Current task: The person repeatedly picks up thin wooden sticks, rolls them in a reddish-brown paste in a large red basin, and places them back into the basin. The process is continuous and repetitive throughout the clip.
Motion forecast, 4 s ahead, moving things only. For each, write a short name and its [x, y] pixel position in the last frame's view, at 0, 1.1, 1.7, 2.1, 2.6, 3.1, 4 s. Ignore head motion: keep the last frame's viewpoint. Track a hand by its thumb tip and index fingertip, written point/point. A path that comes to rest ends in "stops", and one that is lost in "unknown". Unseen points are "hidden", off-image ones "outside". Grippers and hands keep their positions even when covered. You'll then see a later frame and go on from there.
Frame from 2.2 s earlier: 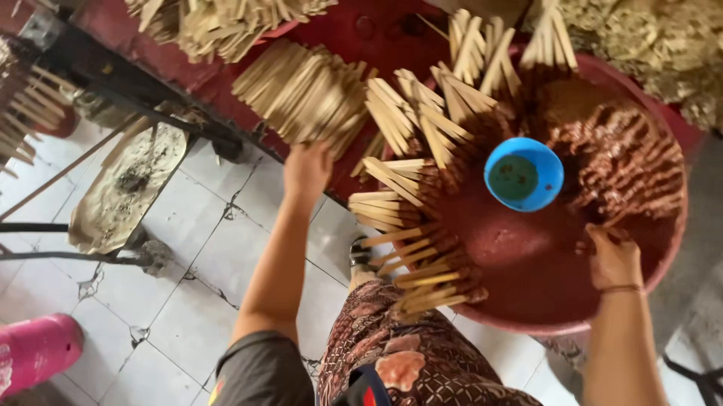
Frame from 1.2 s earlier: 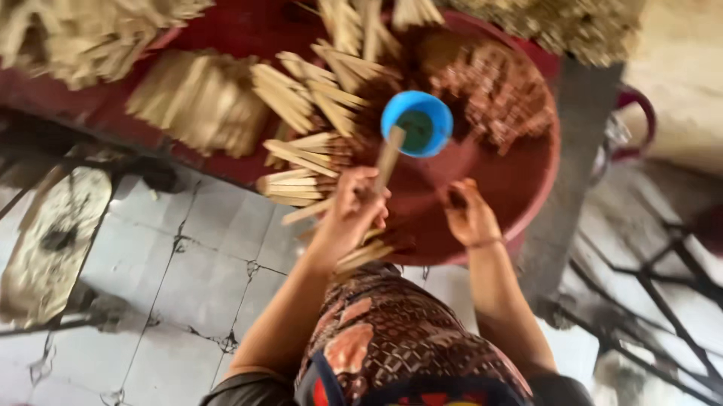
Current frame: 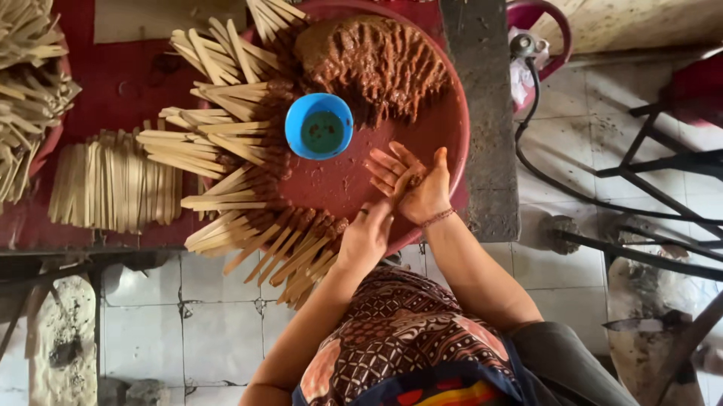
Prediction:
flat wooden stick: [395, 194] [378, 181] [376, 192] [338, 176] [255, 206] [244, 215] [244, 215]
left hand: [391, 218]/[390, 204] [378, 200]/[382, 196] [379, 204]/[383, 202] [338, 199]/[334, 184] [256, 221]/[254, 215] [144, 192]/[146, 189] [139, 188]/[135, 189]
right hand: [444, 150]/[391, 147] [409, 125]/[388, 142] [392, 128]/[385, 151] [404, 109]/[402, 112] [405, 148]/[407, 139] [422, 103]/[420, 74] [398, 171]/[393, 176]

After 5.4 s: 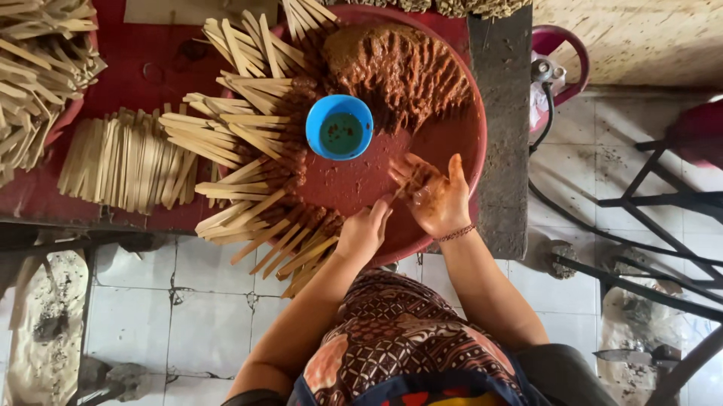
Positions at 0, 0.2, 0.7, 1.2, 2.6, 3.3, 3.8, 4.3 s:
flat wooden stick: [394, 197] [402, 199] [402, 201] [397, 200] [270, 211] stops
flat wooden stick: hidden hidden hidden hidden hidden [163, 171] [400, 208] [405, 201]
left hand: [388, 213]/[388, 206] [397, 219]/[396, 209] [396, 223]/[397, 229] [396, 211]/[399, 211] [178, 175]/[178, 170] [169, 176]/[174, 171] [387, 236]/[394, 233] [398, 216]/[404, 212]
right hand: [459, 156]/[408, 153] [465, 164]/[408, 155] [434, 157]/[408, 162] [436, 140]/[424, 159] [440, 128]/[436, 135] [442, 98]/[449, 98] [417, 177]/[411, 164] [425, 174]/[419, 153]

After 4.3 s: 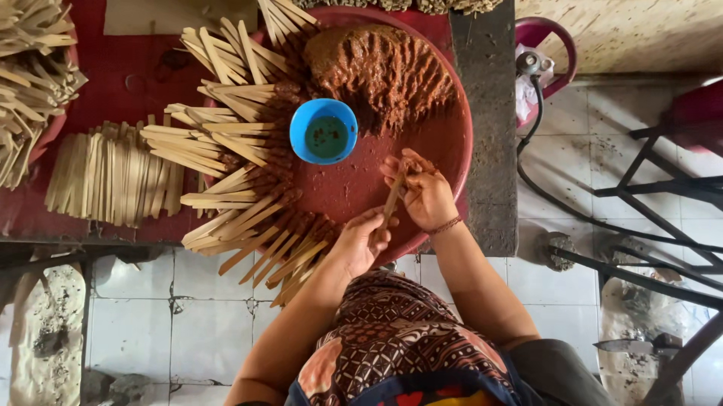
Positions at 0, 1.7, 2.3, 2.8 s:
flat wooden stick: [392, 201] [311, 190] [270, 220] [272, 228]
left hand: [386, 216]/[392, 211] [303, 213]/[300, 201] [266, 230]/[267, 224] [155, 192]/[162, 186]
right hand: [410, 173]/[404, 152] [393, 120]/[398, 119] [399, 157]/[400, 148] [423, 124]/[419, 113]

